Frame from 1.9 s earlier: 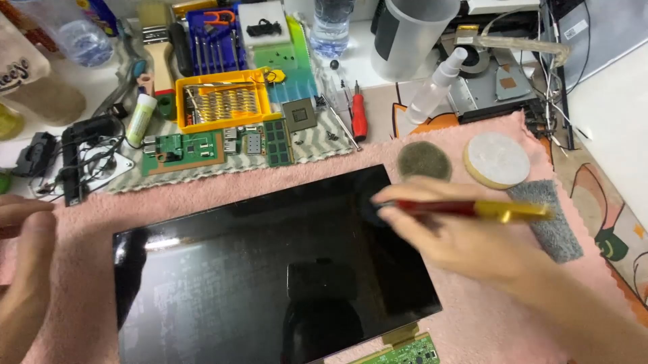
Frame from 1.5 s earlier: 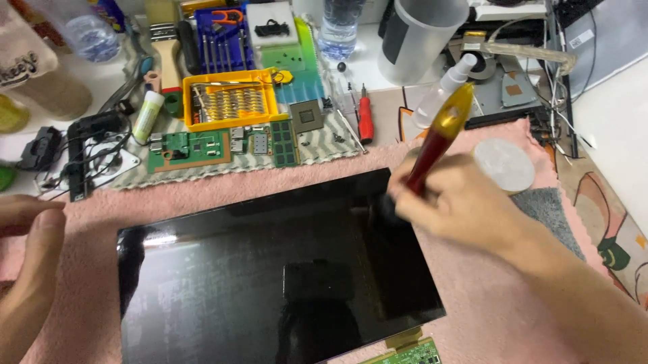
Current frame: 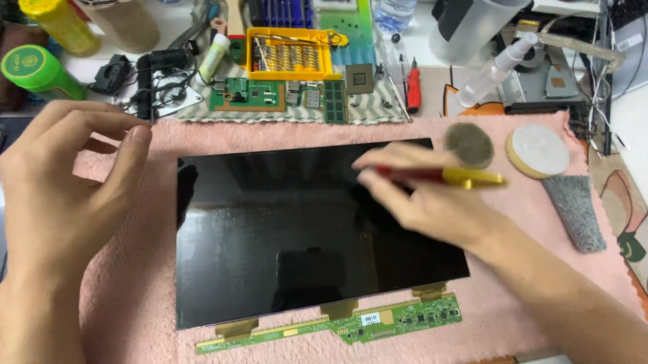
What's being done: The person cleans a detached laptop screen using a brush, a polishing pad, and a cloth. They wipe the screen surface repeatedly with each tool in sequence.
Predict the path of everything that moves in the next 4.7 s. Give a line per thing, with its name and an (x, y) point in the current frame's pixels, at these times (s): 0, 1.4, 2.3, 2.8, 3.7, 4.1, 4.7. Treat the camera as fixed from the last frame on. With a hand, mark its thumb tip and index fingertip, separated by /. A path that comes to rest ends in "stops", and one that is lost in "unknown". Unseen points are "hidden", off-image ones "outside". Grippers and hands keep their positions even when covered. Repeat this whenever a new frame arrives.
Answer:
red and gold handled brush: (430, 176) (461, 260) (416, 177) (359, 151) (294, 107) (310, 156) (317, 191)
left hand: (137, 128)/(138, 129) (141, 130)/(142, 135) (121, 127)/(116, 85) (147, 130)/(145, 128) (135, 133)/(141, 116) (139, 134)/(142, 122) (112, 125)/(127, 101)
right hand: (369, 180)/(363, 173) (380, 269)/(375, 268) (360, 209)/(356, 209) (314, 172)/(306, 173) (268, 153)/(285, 171) (264, 186)/(259, 190) (277, 237)/(270, 244)

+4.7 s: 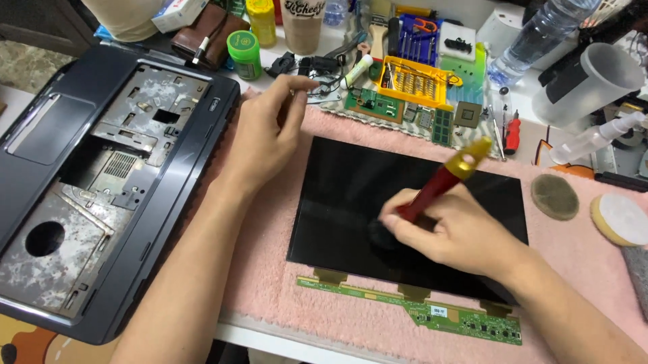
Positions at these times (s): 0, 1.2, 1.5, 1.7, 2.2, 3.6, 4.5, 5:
red and gold handled brush: (437, 184) (382, 212) (380, 190) (383, 162) (396, 111) (357, 126) (353, 167) (345, 215)
left hand: (301, 98)/(317, 85) (295, 120)/(318, 96) (308, 104)/(318, 95) (306, 96)/(318, 91) (302, 108)/(313, 85) (303, 84)/(322, 82) (309, 91)/(324, 90) (311, 94)/(325, 99)
right hand: (391, 212)/(383, 216) (351, 239)/(353, 244) (347, 225)/(350, 233) (346, 193)/(342, 190) (358, 152)/(358, 157) (327, 156)/(335, 170) (325, 197)/(320, 203) (316, 243)/(320, 248)

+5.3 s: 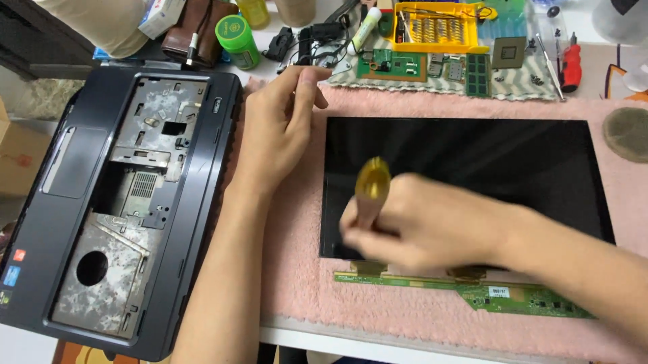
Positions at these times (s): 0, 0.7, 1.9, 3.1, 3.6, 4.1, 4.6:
red and gold handled brush: (369, 205) outside (577, 106) (425, 75) (438, 81) (504, 82) (556, 86)
left hand: (308, 74)/(329, 76) (329, 100)/(337, 87) (329, 91)/(336, 88) (324, 79)/(341, 71) (324, 78)/(339, 69) (326, 81)/(342, 70) (329, 85)/(340, 62)
right hand: (343, 240)/(348, 243) outside (503, 134)/(504, 132) (402, 97)/(396, 108) (407, 100)/(417, 119) (465, 104)/(453, 102) (516, 110)/(504, 111)

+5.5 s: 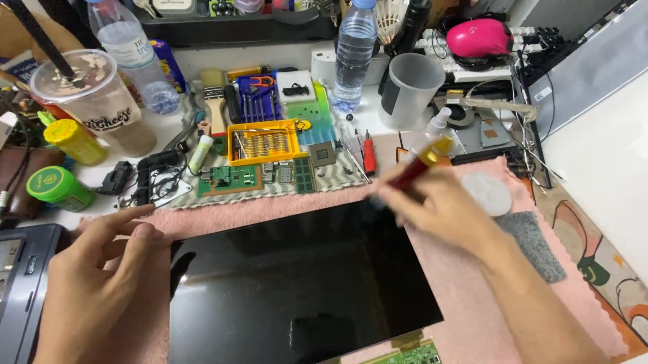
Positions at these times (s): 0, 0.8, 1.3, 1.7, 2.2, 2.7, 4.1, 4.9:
red and gold handled brush: (408, 175) (408, 212) (375, 212) (335, 228) (298, 217) (259, 234) (200, 305) (335, 264)
left hand: (146, 232)/(153, 213) (146, 230)/(157, 214) (151, 232)/(163, 216) (157, 233)/(169, 220) (155, 234)/(168, 218) (153, 235)/(167, 215) (145, 230)/(158, 215) (149, 236)/(163, 211)
right hand: (383, 196)/(384, 206) (382, 226)/(373, 231) (352, 231)/(352, 242) (308, 250)/(311, 259) (284, 246)/(294, 253) (238, 270)/(251, 282) (171, 339)/(172, 335) (302, 289)/(298, 289)

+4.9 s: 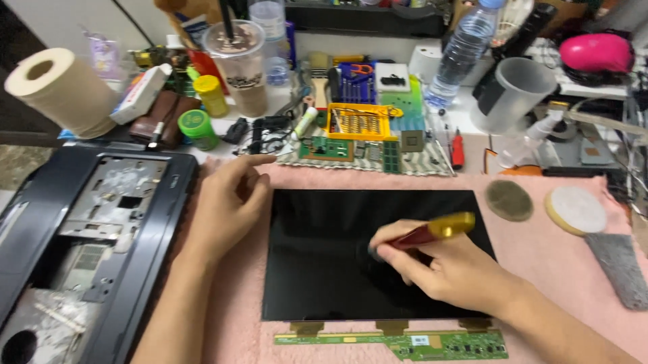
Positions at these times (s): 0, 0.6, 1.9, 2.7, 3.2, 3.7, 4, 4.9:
red and gold handled brush: (420, 236) (506, 247) (465, 275) (361, 261) (323, 250) (481, 218) (559, 209) (511, 176)
left hand: (263, 179)/(276, 161) (261, 171)/(275, 151) (271, 184)/(277, 175) (263, 168)/(274, 163) (256, 182)/(274, 165) (268, 180)/(272, 172) (264, 172)/(273, 174) (238, 245)/(241, 233)
right hand: (387, 250)/(379, 251) (465, 253)/(453, 250) (424, 290)/(417, 293) (324, 279)/(314, 276) (294, 286)/(291, 287) (463, 240)/(455, 259) (564, 228)/(553, 200) (512, 184)/(511, 175)

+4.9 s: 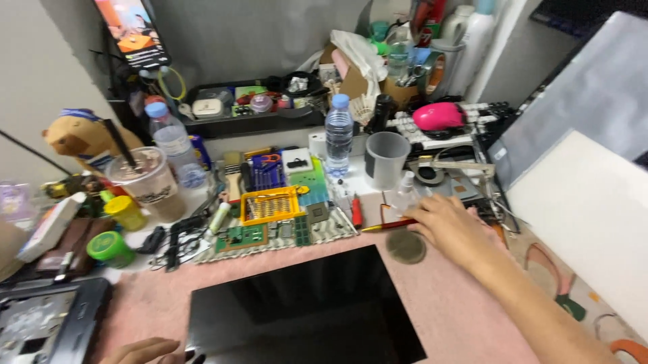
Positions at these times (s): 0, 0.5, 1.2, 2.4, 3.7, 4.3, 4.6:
round olive-grey polishing pad: (405, 246) (407, 242) hidden hidden (207, 355) hidden hidden
right hand: (406, 229)/(406, 220) (406, 256)/(401, 223) (213, 305)/(189, 290) outside outside (383, 337)/(355, 307) outside/(188, 348)

